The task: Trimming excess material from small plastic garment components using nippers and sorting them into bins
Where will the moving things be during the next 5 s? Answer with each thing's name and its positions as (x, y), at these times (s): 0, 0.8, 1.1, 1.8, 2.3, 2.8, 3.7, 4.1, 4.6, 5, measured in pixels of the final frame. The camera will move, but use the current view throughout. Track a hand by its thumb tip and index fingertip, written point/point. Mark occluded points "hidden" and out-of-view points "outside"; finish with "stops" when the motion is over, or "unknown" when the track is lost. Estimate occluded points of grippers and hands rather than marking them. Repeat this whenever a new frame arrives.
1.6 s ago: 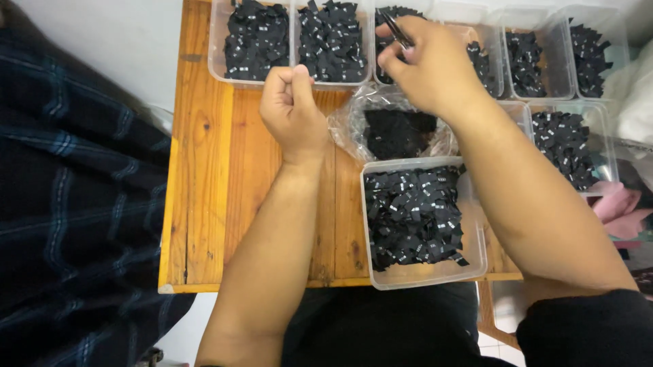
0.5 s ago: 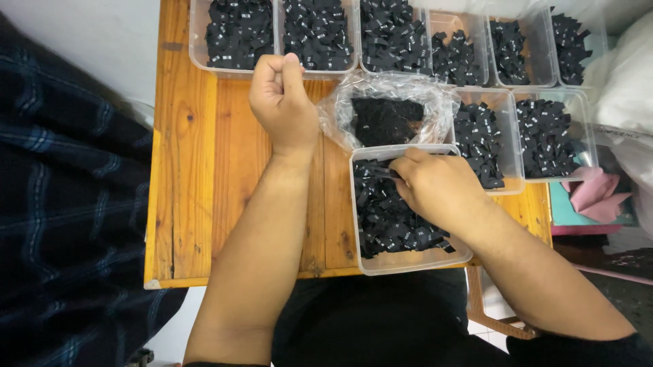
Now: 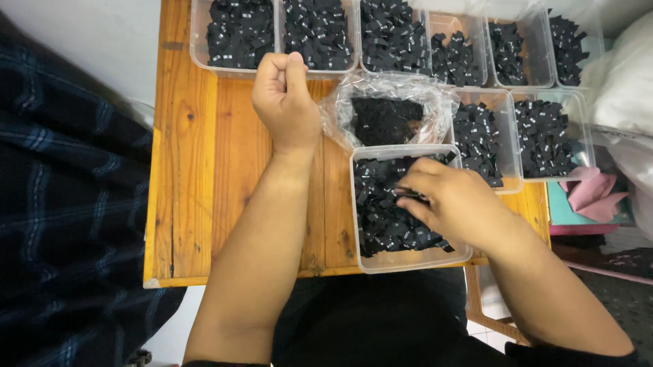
pink-handled thread nippers: (416, 196) (406, 182) (415, 177) (437, 40) (469, 84) (414, 167) (419, 154) (427, 154) (418, 172) (429, 170)
right hand: (401, 203)/(400, 190) (399, 184)/(398, 172) (400, 178)/(400, 170) (421, 52)/(423, 58) (439, 88)/(433, 76) (407, 171)/(399, 156) (414, 165)/(408, 133) (421, 165)/(414, 137) (415, 177)/(401, 160) (418, 176)/(412, 164)

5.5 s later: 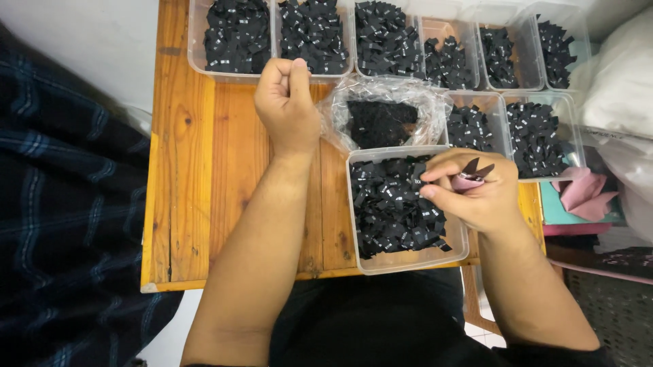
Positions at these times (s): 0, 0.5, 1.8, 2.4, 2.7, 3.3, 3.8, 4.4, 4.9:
pink-handled thread nippers: (468, 178) (468, 179) (466, 142) (449, 115) (451, 114) (453, 118) (443, 113) (411, 127) (410, 131)
small black garment label: (419, 175) (417, 174) (427, 132) (410, 116) (413, 116) (418, 117) (400, 104) (409, 109) (409, 112)
left hand: (298, 62)/(303, 88) (298, 62)/(303, 86) (423, 133)/(427, 125) (412, 119)/(414, 102) (410, 113)/(412, 105) (418, 115)/(421, 104) (392, 104)/(395, 100) (404, 113)/(405, 110) (403, 114)/(405, 112)
right hand: (420, 187)/(428, 180) (430, 175)/(424, 181) (415, 142)/(434, 115) (408, 119)/(414, 109) (411, 117)/(414, 109) (419, 114)/(419, 114) (452, 113)/(414, 93) (418, 135)/(407, 153) (414, 138)/(400, 147)

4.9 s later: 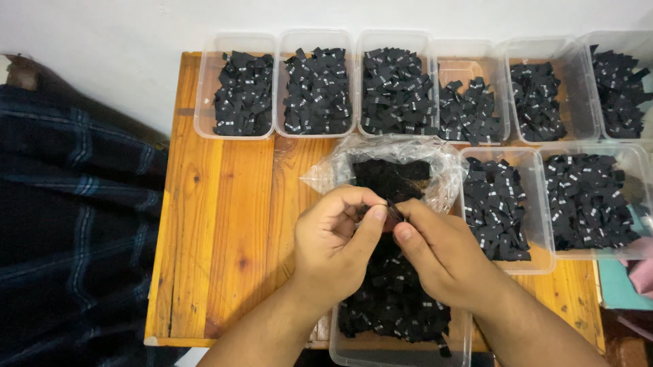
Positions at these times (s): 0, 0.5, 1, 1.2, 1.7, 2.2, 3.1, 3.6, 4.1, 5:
pink-handled thread nippers: (398, 214) (397, 213) (396, 215) (395, 215) (395, 216) (445, 213) (450, 202) (433, 219) (443, 216) (450, 213)
small black garment label: (387, 205) (387, 205) (387, 207) (385, 208) (386, 208) (396, 212) (399, 206) (394, 216) (394, 210) (401, 212)
left hand: (380, 207)/(382, 205) (382, 209)/(385, 205) (383, 211)/(387, 213) (382, 211)/(386, 213) (383, 209)/(385, 213) (392, 220)/(396, 191) (389, 217)/(394, 195) (385, 215)/(387, 189) (387, 214)/(390, 212) (395, 218)/(400, 208)
right hand: (399, 228)/(389, 229) (398, 227)/(390, 230) (397, 228)/(389, 231) (397, 228)/(392, 235) (397, 227)/(402, 242) (414, 215)/(410, 206) (416, 207)/(411, 201) (398, 223)/(401, 225) (405, 219)/(403, 206) (413, 211)/(413, 213)

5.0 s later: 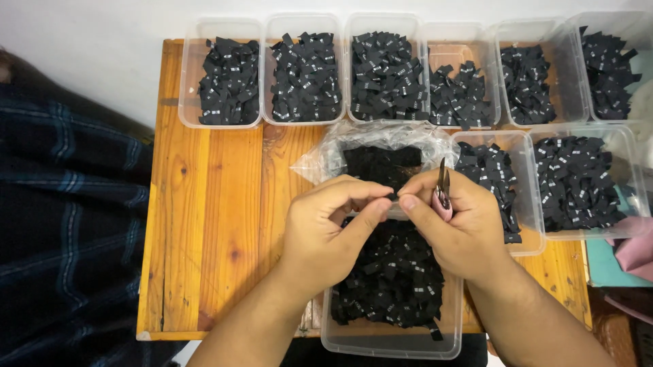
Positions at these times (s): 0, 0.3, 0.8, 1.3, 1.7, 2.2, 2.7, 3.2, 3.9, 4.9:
pink-handled thread nippers: (442, 197) (423, 194) (394, 204) (392, 204) (392, 204) (392, 206) (392, 206) (423, 193) (418, 200) (460, 172)
small black garment label: (393, 197) (383, 189) (375, 194) (374, 194) (374, 195) (375, 195) (375, 196) (379, 187) (300, 129) hidden
left hand: (386, 203)/(391, 192) (374, 194)/(379, 184) (366, 194)/(371, 195) (366, 195)/(372, 198) (367, 196)/(373, 199) (367, 197)/(373, 200) (368, 196)/(374, 199) (374, 199)/(383, 176) (295, 135)/(288, 134) (349, 234)/(360, 236)
right hand: (405, 196)/(404, 198) (423, 200)/(395, 190) (397, 216)/(392, 210) (394, 216)/(391, 218) (395, 215)/(393, 219) (395, 217)/(391, 217) (394, 216)/(396, 220) (415, 199)/(394, 188) (407, 205)/(400, 184) (447, 181)/(433, 154)

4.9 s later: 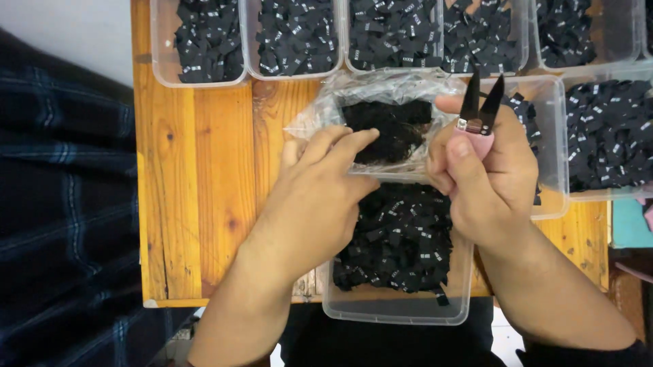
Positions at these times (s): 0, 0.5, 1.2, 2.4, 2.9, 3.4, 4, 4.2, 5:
pink-handled thread nippers: (475, 126) (463, 131) (453, 154) (439, 193) (445, 183) (447, 177) (524, 143) (521, 148) (515, 147)
small black garment label: hidden hidden (379, 209) (398, 190) (391, 184) (397, 180) (457, 138) (457, 142) (454, 144)
left hand: (347, 201)/(360, 202) (367, 198)/(366, 201) (399, 224)/(390, 202) (387, 198)/(388, 179) (379, 178)/(375, 171) (385, 180)/(394, 167) (384, 142)/(380, 132) (390, 142)/(373, 136) (386, 128)/(385, 122)
right hand: (459, 137)/(444, 105) (447, 144)/(433, 109) (430, 172)/(410, 154) (403, 204)/(415, 205) (401, 196)/(407, 181) (407, 182)/(410, 176) (477, 133)/(481, 144) (478, 140)/(481, 155) (466, 141)/(470, 139)

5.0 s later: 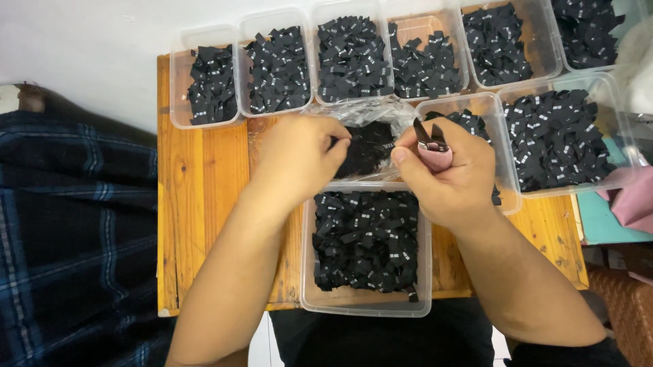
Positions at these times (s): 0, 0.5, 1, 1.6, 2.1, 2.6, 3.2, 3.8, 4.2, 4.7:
pink-handled thread nippers: (434, 147) (435, 142) (399, 164) (402, 144) (382, 161) (395, 172) (401, 168) (404, 168) (382, 159) (372, 166)
small black garment label: (388, 149) (387, 147) (362, 160) (347, 166) (345, 167) (349, 172) (353, 173) (359, 169) (348, 163) (340, 157)
left hand: (342, 143)/(344, 139) (351, 214)/(362, 212) (337, 149)/(356, 141) (340, 171)/(338, 157) (341, 173)/(335, 163) (345, 176)/(340, 156) (345, 176)/(338, 157) (351, 173)/(351, 162) (338, 166)/(342, 159) (329, 161)/(334, 154)
right hand: (398, 146)/(397, 144) (395, 141)/(398, 140) (374, 165)/(372, 161) (390, 149)/(375, 145) (375, 173)/(362, 159) (359, 175)/(361, 177) (366, 176)/(364, 168) (369, 170)/(366, 167) (382, 168)/(362, 165) (370, 172)/(367, 166)

